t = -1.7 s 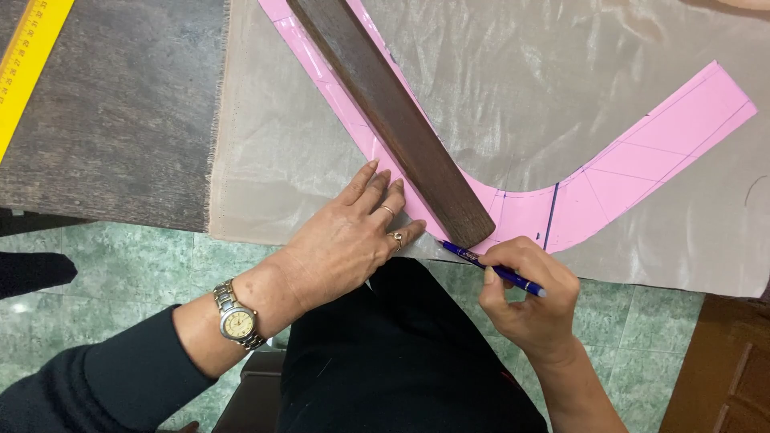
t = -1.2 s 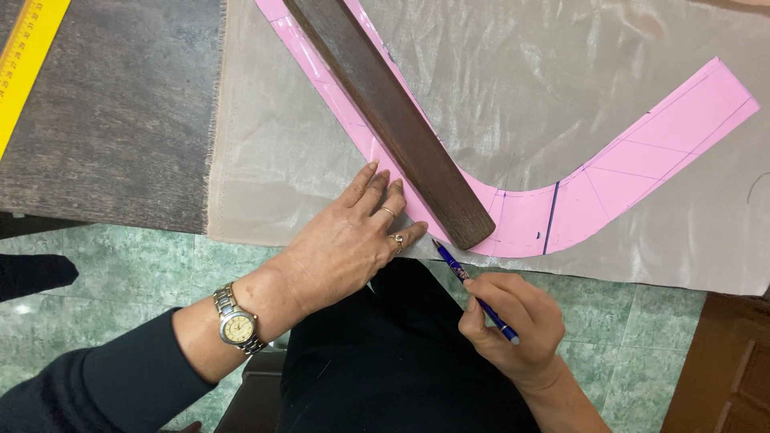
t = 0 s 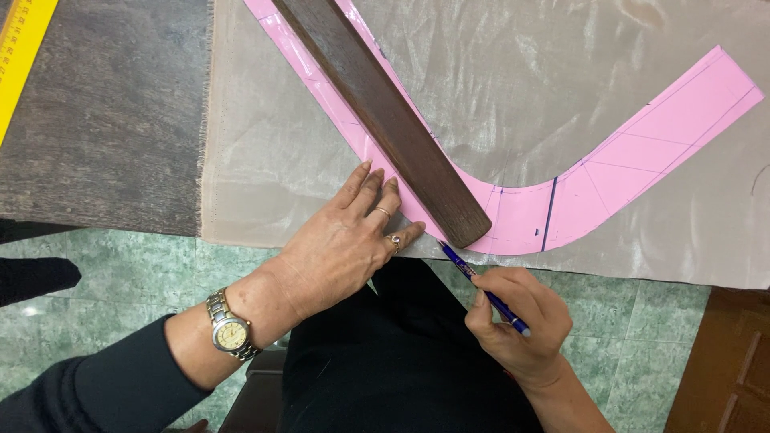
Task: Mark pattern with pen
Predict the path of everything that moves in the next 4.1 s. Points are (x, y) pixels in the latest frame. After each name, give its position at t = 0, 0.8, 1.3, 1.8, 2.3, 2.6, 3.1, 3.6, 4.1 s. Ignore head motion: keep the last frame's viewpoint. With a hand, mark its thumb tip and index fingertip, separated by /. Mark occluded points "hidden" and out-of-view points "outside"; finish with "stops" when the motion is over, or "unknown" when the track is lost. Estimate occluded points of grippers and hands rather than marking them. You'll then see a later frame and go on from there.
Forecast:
blue pen: (484, 287) (483, 282) (479, 280) (493, 285) (489, 283) (488, 282) (499, 287) (493, 286) (502, 295)
left hand: (390, 251)/(424, 223) (404, 258)/(423, 220) (403, 259)/(423, 222) (406, 262)/(426, 223) (410, 259)/(430, 225) stops
right hand: (484, 286)/(479, 283) (483, 281)/(476, 275) (481, 280)/(474, 274) (493, 285)/(489, 280) (489, 283)/(485, 276) (489, 281)/(485, 276) (498, 286)/(494, 280) (495, 284)/(489, 280) (501, 294)/(497, 289)

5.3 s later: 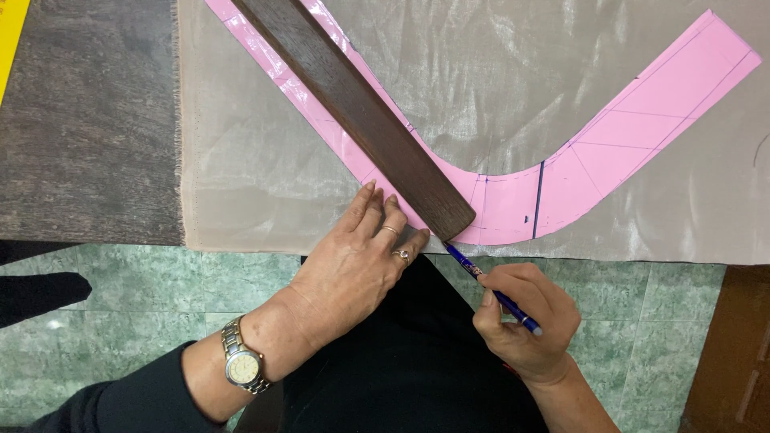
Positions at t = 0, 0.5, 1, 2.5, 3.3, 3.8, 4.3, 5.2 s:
blue pen: (491, 287) (618, 256) (620, 216) (513, 251) (513, 245) (513, 244) (520, 240) (526, 237)
left hand: (401, 262)/(427, 230) (386, 260)/(415, 219) (385, 239)/(399, 211) (422, 229)/(399, 219) (425, 261)/(423, 238) (435, 267)/(432, 237) stops
right hand: (490, 286)/(486, 282) (629, 269)/(622, 246) (601, 205)/(620, 205) (494, 258)/(486, 251) (493, 251)/(486, 248) (492, 252)/(485, 245) (497, 247)/(490, 244) (506, 247)/(501, 244)

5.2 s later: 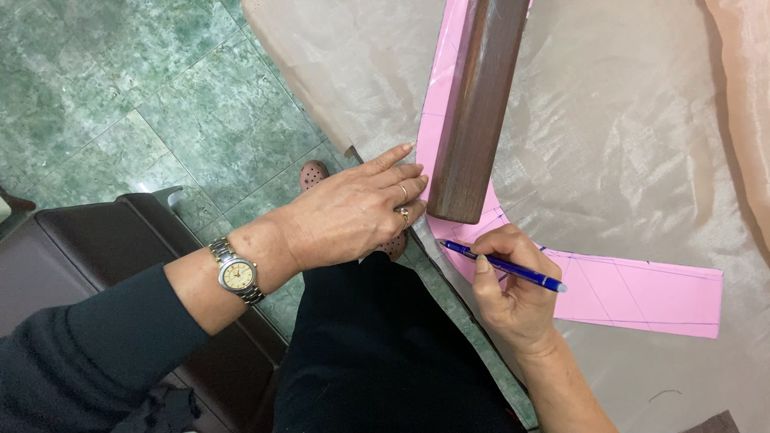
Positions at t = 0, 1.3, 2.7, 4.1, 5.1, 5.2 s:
blue pen: (502, 265) (499, 268) (511, 278) (596, 300) (600, 263) (602, 263)
left hand: (404, 225)/(425, 203) (412, 250)/(433, 222) (410, 249)/(435, 229) (431, 258)/(443, 241) (501, 284)/(512, 234) (502, 285)/(514, 233)
right hand: (480, 257)/(476, 254) (477, 258)/(473, 252) (487, 268)/(484, 268) (576, 286)/(577, 279) (581, 254)/(584, 245) (587, 255)/(587, 246)

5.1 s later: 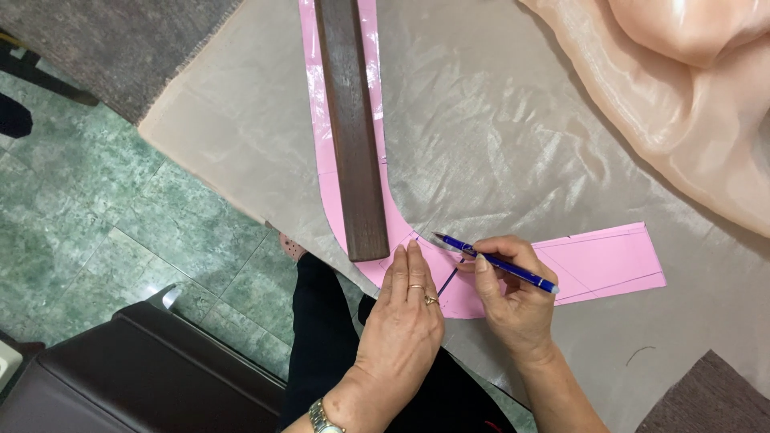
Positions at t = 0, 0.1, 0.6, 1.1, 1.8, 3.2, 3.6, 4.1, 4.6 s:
blue pen: (496, 261) (500, 259) (505, 268) (501, 262) (485, 253) (501, 258) (499, 256) (515, 263) (512, 260)
left hand: (430, 303)/(425, 255) (431, 303)/(425, 254) (430, 299)/(432, 254) (428, 295)/(434, 252) (428, 294)/(432, 250) (437, 297)/(443, 251) (439, 295)/(446, 251) (441, 293)/(446, 251) (443, 295)/(456, 253)
right hand: (477, 258)/(480, 249) (484, 257)/(484, 248) (488, 261)/(485, 256) (482, 255)/(479, 249) (464, 248)/(463, 241) (479, 251)/(477, 249) (478, 249)/(474, 249) (492, 254)/(491, 254) (488, 251)/(487, 251)

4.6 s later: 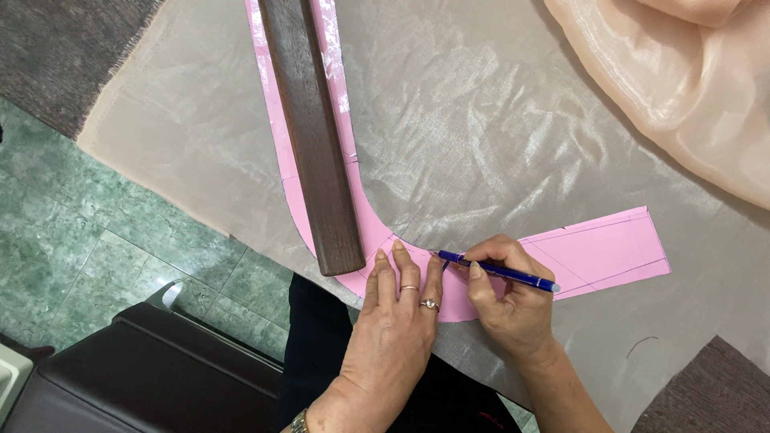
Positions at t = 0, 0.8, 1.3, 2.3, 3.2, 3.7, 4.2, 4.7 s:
blue pen: (496, 269) (509, 270) (522, 270) (553, 269) (537, 270) (542, 270) (549, 271) (554, 269)
left hand: (426, 304)/(438, 257) (427, 304)/(445, 258) (428, 305)/(445, 258) (438, 304)/(455, 257) (485, 315)/(493, 275) (487, 319)/(493, 276) stops
right hand: (470, 260)/(469, 259) (486, 264)/(483, 260) (499, 262)/(496, 258) (531, 261)/(527, 258) (514, 264)/(511, 258) (519, 261)/(516, 258) (527, 264)/(525, 259) (534, 262)/(530, 259)

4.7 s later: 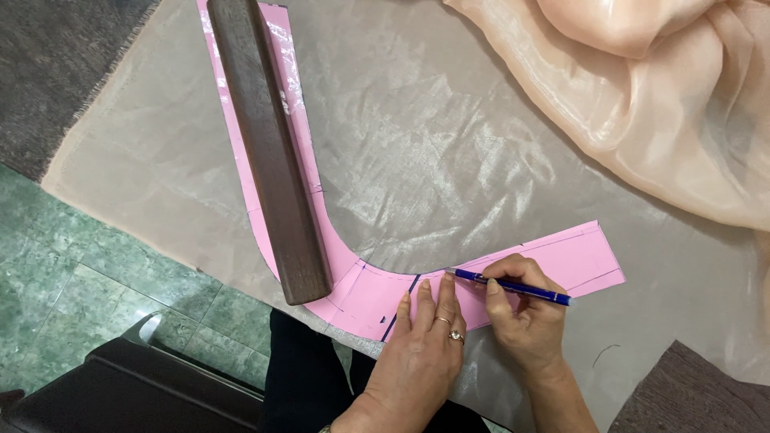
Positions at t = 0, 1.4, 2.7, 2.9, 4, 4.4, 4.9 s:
blue pen: (510, 285) (440, 197) (488, 233) (485, 240) (441, 226) (408, 182) (423, 187)
left hand: (451, 337)/(458, 298) (399, 353)/(411, 330) (297, 4)/outside (295, 3)/outside outside (327, 97)/(313, 64) (319, 153)/(323, 103)
right hand: (491, 279)/(489, 276) (422, 195)/(408, 181) (468, 221)/(459, 210) (463, 231)/(456, 217) (415, 218)/(411, 204) (387, 177)/(376, 163) (402, 180)/(395, 164)

